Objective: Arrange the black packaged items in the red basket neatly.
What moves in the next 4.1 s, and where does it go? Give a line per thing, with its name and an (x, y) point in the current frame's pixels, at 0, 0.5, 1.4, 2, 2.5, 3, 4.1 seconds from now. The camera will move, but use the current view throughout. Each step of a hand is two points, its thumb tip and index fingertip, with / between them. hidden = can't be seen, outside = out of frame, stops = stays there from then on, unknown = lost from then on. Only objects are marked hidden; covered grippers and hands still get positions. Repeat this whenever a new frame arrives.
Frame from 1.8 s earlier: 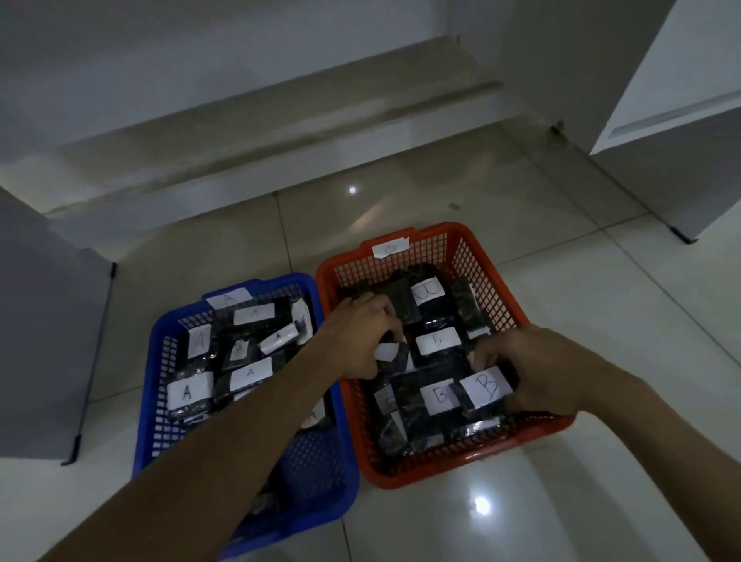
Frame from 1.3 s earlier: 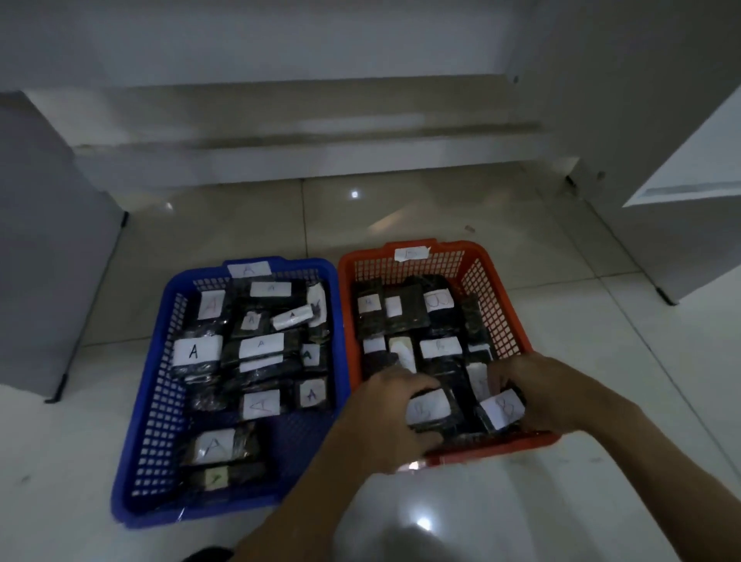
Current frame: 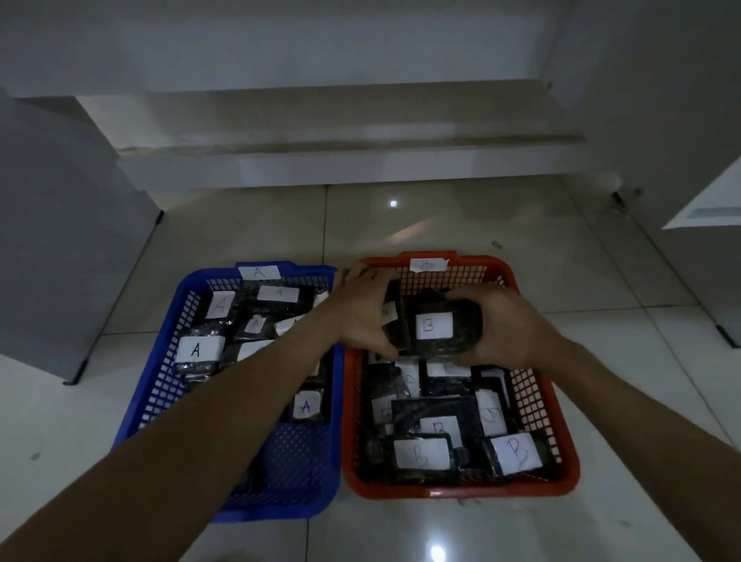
thick rounded black package labeled B: (451, 324) (451, 324) (456, 330) (440, 315) (450, 290) (456, 289) (405, 309)
wide black package labeled B: (442, 326) (494, 415) (488, 419) (480, 411) stops
long slim black package labeled B: (391, 315) (381, 343) (381, 343) hidden hidden (398, 325) (430, 423)
left hand: (401, 358)/(401, 278) (456, 419)/(432, 417) (495, 311)/(432, 277) (441, 289)/(429, 309) (390, 349)/(389, 335) (403, 300)/(406, 287) (414, 389)/(413, 374)
right hand: (449, 364)/(441, 307) (533, 482)/(499, 396) (496, 453)/(486, 411) (432, 350)/(455, 307) (443, 326)/(472, 289) (449, 324)/(476, 287) (472, 290)/(465, 270)

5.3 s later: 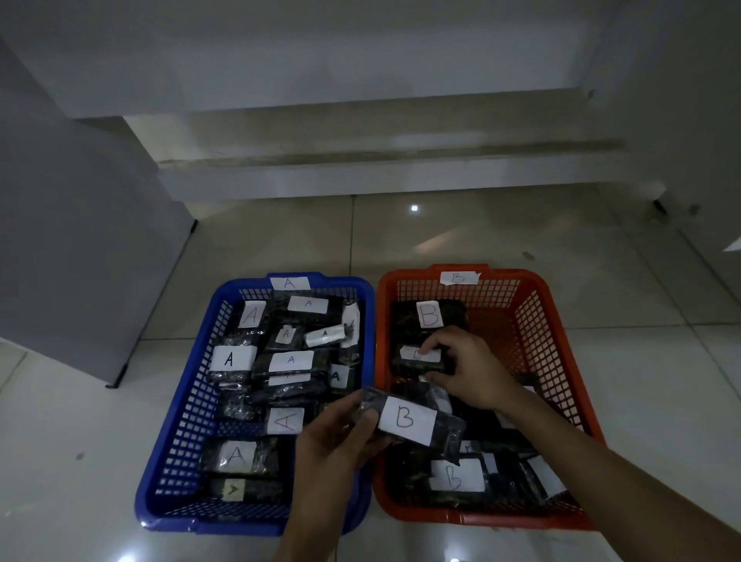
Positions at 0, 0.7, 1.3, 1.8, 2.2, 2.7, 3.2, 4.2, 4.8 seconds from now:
wide black package labeled B: (505, 422) (505, 422) (505, 422) (505, 422) (512, 427) (533, 414) (537, 391) (499, 346) (512, 357)
long slim black package labeled B: (411, 422) (412, 417) (408, 335) (404, 338) (416, 336) stops
flat square black package labeled B: hidden hidden hidden hidden hidden (480, 458) (480, 458) (480, 458) (493, 451)
small black package labeled B: (491, 394) (491, 394) (491, 394) (491, 394) (491, 394) (508, 377) (460, 339) (436, 350) (451, 403)
left hand: (375, 416)/(378, 394) (377, 411)/(379, 391) (379, 374)/(376, 346) (384, 378)/(376, 350) (462, 404)/(467, 375) (516, 397)/(505, 363) (465, 352)/(453, 329) (445, 367)/(432, 340) (441, 423)/(452, 391)
right hand: (426, 380)/(421, 354) (431, 367)/(421, 351) (414, 342)/(416, 338) (414, 335)/(424, 336) (539, 481)/(505, 432) (568, 442)/(558, 398) (561, 403)/(554, 383) (502, 389)/(491, 371) (520, 461)/(525, 453)

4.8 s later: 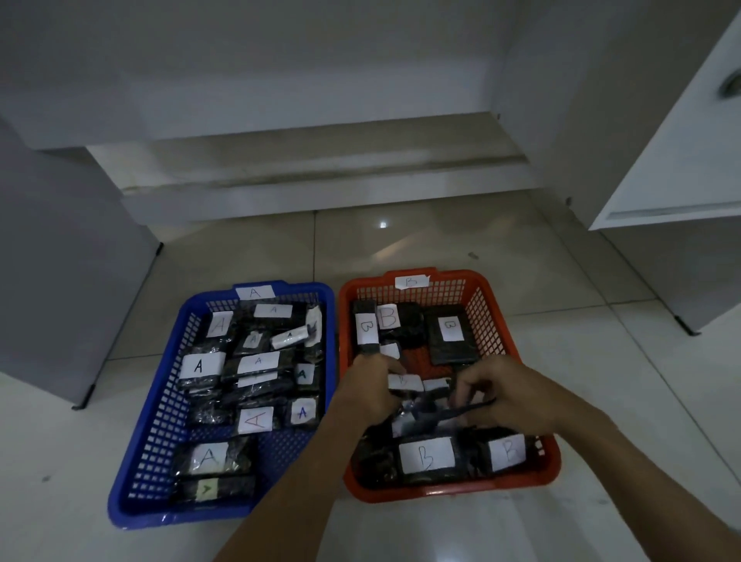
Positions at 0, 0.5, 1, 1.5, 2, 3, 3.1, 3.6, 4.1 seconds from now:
black package with red B label: (506, 452) (506, 452) (506, 452) (506, 452) (504, 451) (456, 357) (450, 353) (381, 339) (392, 343)
flat square black package labeled B: (440, 417) (460, 326) (449, 318) (446, 323) (457, 325) stops
small black package labeled B: (405, 384) (407, 386) (409, 389) (411, 392) (413, 393) hidden hidden (429, 367) (442, 344)
left hand: (399, 403)/(408, 375) (448, 355)/(453, 345) (443, 348)/(439, 351) (431, 348)/(430, 344) (406, 399)/(410, 369) (435, 429)/(441, 398) (445, 391)/(437, 360) (384, 344)/(363, 320) (391, 344)/(373, 326)
right hand: (461, 422)/(464, 413) (471, 333)/(485, 312) (461, 353)/(443, 331) (451, 371)/(437, 352) (512, 474)/(480, 439) (466, 346)/(451, 355) (462, 348)/(446, 355) (452, 392)/(443, 367) (441, 363)/(450, 341)

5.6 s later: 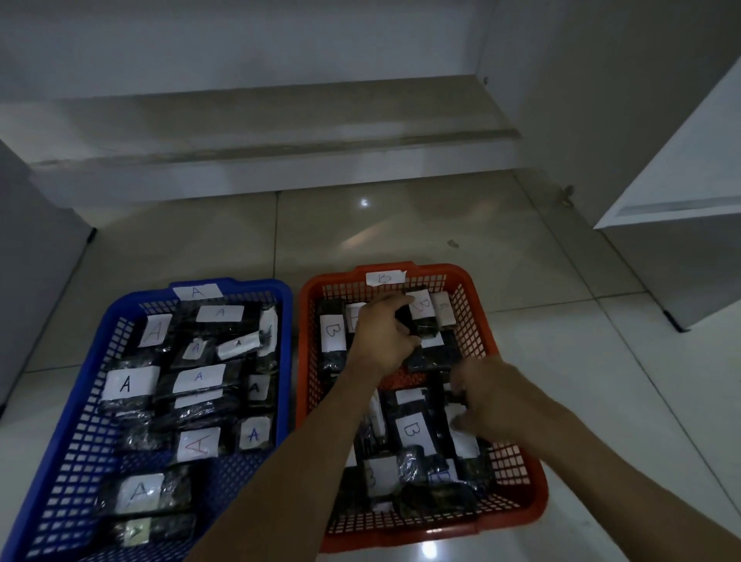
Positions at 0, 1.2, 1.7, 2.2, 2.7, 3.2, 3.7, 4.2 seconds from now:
small black package labeled B: (443, 309) (455, 301) (448, 305) (442, 309) (441, 298) (441, 286) (447, 289) (440, 298)
black package with bold B label: (415, 435) (415, 435) (415, 435) (415, 435) (415, 435) (415, 435) (415, 435) (424, 419)
left hand: (418, 341)/(413, 298) (473, 324)/(461, 281) (417, 362)/(418, 296) (423, 352)/(426, 297) (454, 351)/(431, 276) (430, 320)/(422, 288) (428, 323)/(423, 285) (416, 418)/(413, 381)
right hand: (453, 415)/(451, 396) (487, 351)/(504, 340) (443, 327)/(456, 320) (454, 346)/(448, 341) (426, 341)/(446, 318) (442, 291)/(448, 281) (460, 290)/(457, 286) (424, 426)/(435, 425)

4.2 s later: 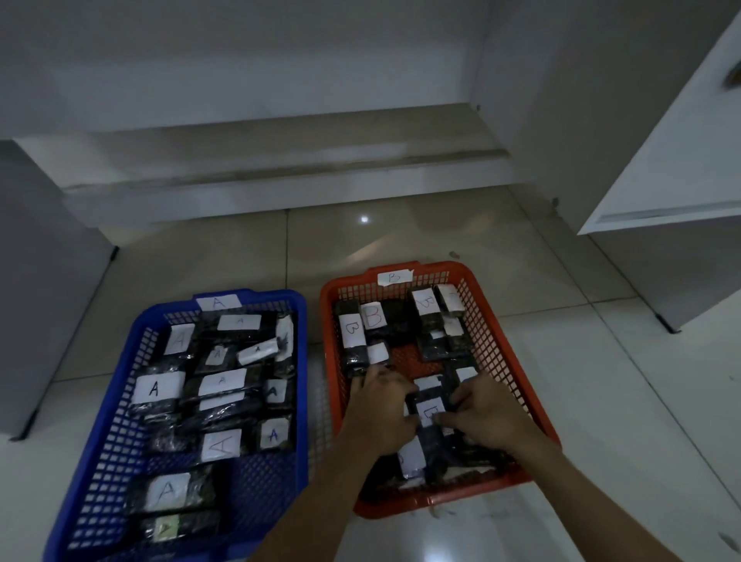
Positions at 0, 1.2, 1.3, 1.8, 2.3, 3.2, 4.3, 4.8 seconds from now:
slim black package with small B label: hidden hidden hidden hidden hidden (360, 383) (328, 331) (328, 331)
black package with bold B label: (432, 414) (381, 307) (383, 307) (373, 311) stops
left hand: (424, 414)/(421, 381) (349, 301)/(333, 279) (349, 299)/(334, 280) (335, 296)/(330, 274) (332, 304)/(330, 280) (351, 363)/(341, 335) (324, 308)/(327, 283) (340, 382)/(335, 349)
right hand: (431, 421)/(442, 419) (392, 315)/(398, 301) (389, 318)/(396, 307) (403, 333)/(407, 318) (370, 395)/(376, 391) (370, 396)/(362, 389) (374, 344)/(374, 345) (353, 425)/(364, 425)

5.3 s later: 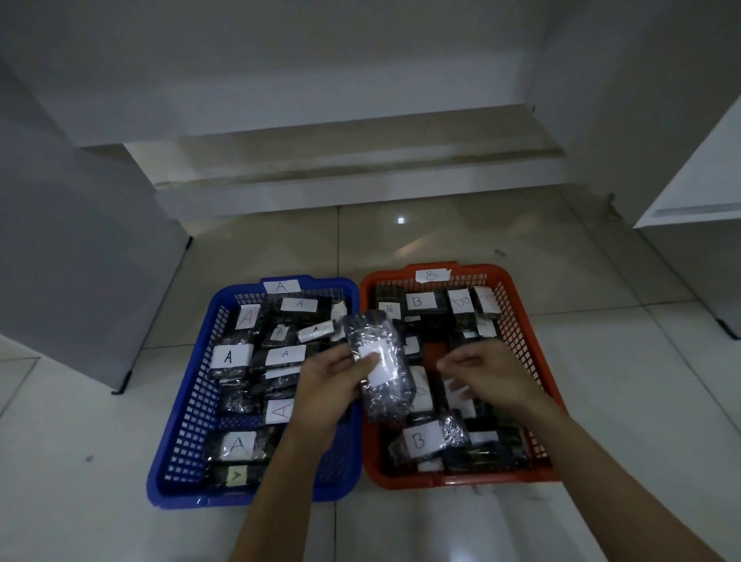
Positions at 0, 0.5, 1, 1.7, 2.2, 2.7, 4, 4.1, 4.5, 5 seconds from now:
narrow package with long white B label: (419, 389) (419, 389) (435, 378) (406, 371) (407, 375) (428, 374) (410, 379) stops
large shiny black package labeled B: (380, 364) (351, 391) (365, 406) (347, 410) (369, 416) (362, 414) (372, 416) (372, 417) (365, 418) (375, 413)
black package with faint B label: (460, 399) (460, 399) (460, 399) (460, 399) (460, 399) (460, 399) (463, 415) (464, 410) (475, 397) hidden
left hand: (377, 363)/(376, 347) (348, 388)/(351, 377) (363, 405)/(365, 389) (348, 411)/(347, 400) (369, 414)/(371, 403) (358, 412)/(361, 400) (369, 415)/(371, 403) (370, 416)/(373, 404) (362, 418)/(365, 406) (376, 413)/(377, 398)
right hand: (438, 367)/(438, 369) (390, 418)/(423, 406) (436, 398)/(442, 388) (417, 370)/(427, 370) (417, 393)/(423, 354) (431, 364)/(419, 355) (432, 397)/(441, 368) (443, 396)/(444, 381) (466, 388)/(458, 384) (435, 411)/(441, 390)

